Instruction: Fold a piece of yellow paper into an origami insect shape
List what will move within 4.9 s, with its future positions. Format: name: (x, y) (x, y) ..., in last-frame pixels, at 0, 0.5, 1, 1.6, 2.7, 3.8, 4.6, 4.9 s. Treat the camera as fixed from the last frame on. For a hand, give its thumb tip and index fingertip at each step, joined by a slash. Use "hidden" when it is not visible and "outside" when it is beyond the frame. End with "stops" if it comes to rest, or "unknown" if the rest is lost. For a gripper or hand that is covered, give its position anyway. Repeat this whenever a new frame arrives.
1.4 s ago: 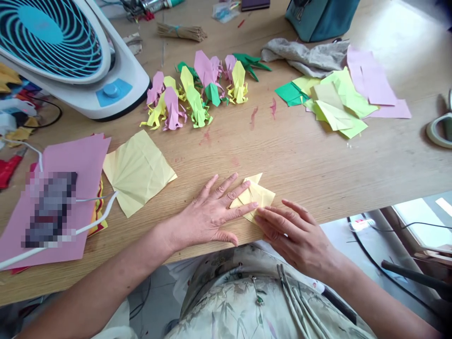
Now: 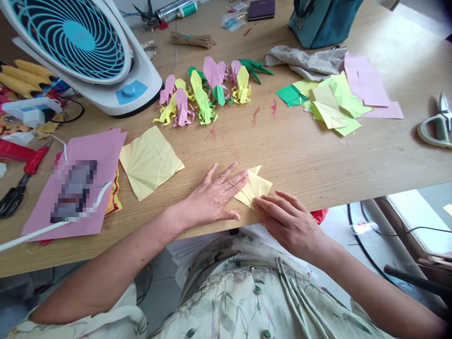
left hand: (242, 223)/(251, 180) (246, 221)/(255, 184) (245, 200)/(251, 178) (255, 190)/(269, 177) (255, 187)/(266, 168) (251, 158)/(241, 140) (281, 161)/(273, 134) (279, 155)/(271, 131)
right hand: (264, 222)/(254, 212) (280, 220)/(271, 204) (263, 223)/(250, 208) (270, 223)/(259, 207) (262, 225)/(253, 207) stops

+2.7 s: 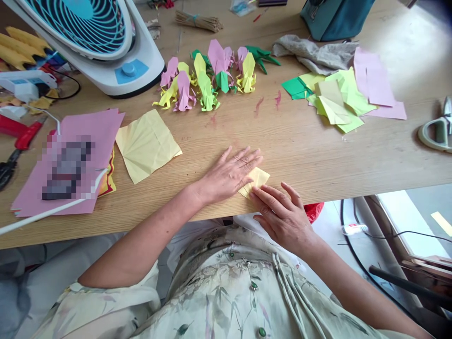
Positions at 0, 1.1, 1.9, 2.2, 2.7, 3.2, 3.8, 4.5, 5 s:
folded yellow origami paper: (254, 181) (252, 178) (254, 183) (255, 185) (252, 178) (252, 177) (251, 179) (237, 142) (220, 128)
left hand: (253, 178)/(265, 160) (251, 149)/(242, 130) (281, 154)/(276, 125) (279, 147)/(273, 122) (252, 146)/(246, 122) (251, 144)/(245, 119) (250, 145)/(245, 122) (229, 126)/(228, 142) (211, 113)/(210, 131)
right hand: (256, 215)/(248, 197) (256, 213)/(248, 197) (255, 214)/(249, 197) (255, 214)/(249, 196) (255, 214)/(249, 195) (255, 215)/(249, 195) (260, 176)/(268, 174) (237, 137)/(248, 141) (214, 143)/(228, 152)

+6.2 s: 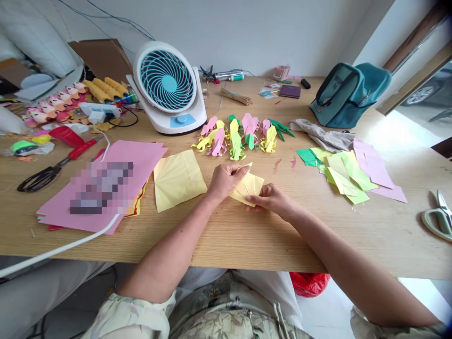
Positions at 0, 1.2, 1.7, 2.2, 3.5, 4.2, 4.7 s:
folded yellow origami paper: (247, 187) (250, 180) (250, 183) (251, 204) (256, 188) (253, 181) (253, 176)
left hand: (251, 166)/(233, 179) (242, 161)/(227, 178) (247, 165)/(233, 179) (260, 183)/(241, 191) (261, 182)/(260, 180) (258, 179)/(257, 176) (258, 178)/(253, 177)
right hand: (244, 201)/(247, 209) (244, 201)/(250, 213) (243, 207)/(249, 219) (255, 190)/(254, 194) (261, 183)/(267, 186) (255, 189)/(261, 199) (256, 193)/(262, 200)

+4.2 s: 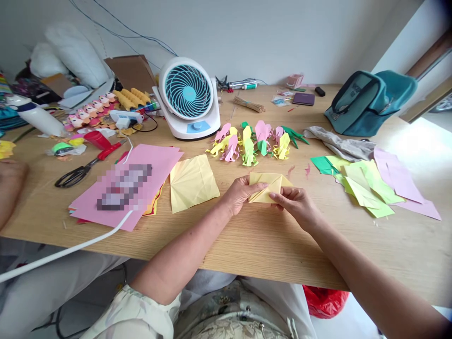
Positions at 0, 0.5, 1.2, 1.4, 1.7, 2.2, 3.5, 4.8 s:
folded yellow origami paper: (268, 187) (268, 182) (267, 210) (269, 221) (268, 230) (270, 232) (269, 235) (273, 237)
left hand: (273, 186)/(271, 182) (273, 184)/(267, 183) (271, 210)/(263, 210) (264, 219)/(252, 219) (262, 223)/(257, 220) (256, 218)/(258, 222) (253, 220)/(255, 225) (253, 234)/(265, 224)
right hand: (269, 195)/(275, 206) (271, 200)/(276, 207) (276, 204)/(278, 210) (275, 223)/(279, 220) (274, 221)/(276, 220) (279, 223)/(280, 224) (280, 231)/(275, 230) (291, 244)/(276, 232)

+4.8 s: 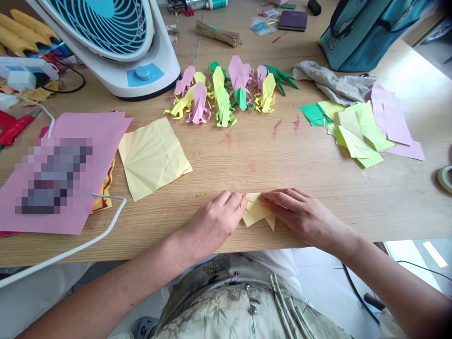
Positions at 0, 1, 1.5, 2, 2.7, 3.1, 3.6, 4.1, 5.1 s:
folded yellow origami paper: (257, 209) (262, 209) (260, 207) (249, 199) (255, 207) (255, 205) (248, 202) (251, 202) (248, 199)
left hand: (234, 210)/(247, 196) (250, 210)/(258, 195) (254, 219)/(255, 199) (253, 224)/(257, 199) (244, 221)/(256, 199) (242, 224)/(257, 201) (247, 220)/(256, 197) (248, 217)/(254, 194) (252, 218)/(266, 199)
right hand: (277, 213)/(261, 202) (273, 207)/(264, 196) (270, 215)/(256, 202) (267, 219)/(255, 203) (270, 217)/(260, 206) (266, 215)/(256, 202) (262, 213)/(253, 194) (262, 221)/(252, 199) (264, 228)/(249, 210)

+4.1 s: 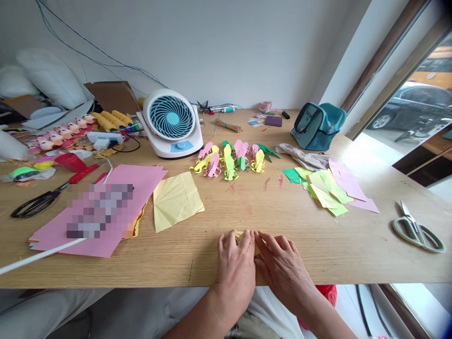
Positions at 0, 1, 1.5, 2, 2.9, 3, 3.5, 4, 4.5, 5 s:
folded yellow origami paper: (251, 239) (248, 236) (248, 238) (250, 240) (249, 245) (249, 246) (248, 245) (250, 245) (252, 253) (248, 221)
left hand: (248, 253)/(253, 233) (252, 254)/(262, 238) (253, 258)/(266, 239) (247, 258)/(254, 236) (230, 250)/(237, 233) (230, 250)/(236, 234) (228, 250)/(237, 235) (232, 248)/(238, 235) (241, 245)/(246, 226) (254, 213)/(247, 224)
right hand: (260, 256)/(251, 236) (261, 262)/(249, 244) (266, 263)/(257, 249) (263, 258)/(255, 245) (263, 258)/(255, 241) (263, 258)/(256, 240) (262, 259)/(254, 242) (265, 249)/(257, 230) (262, 248)/(260, 242) (254, 209)/(249, 199)

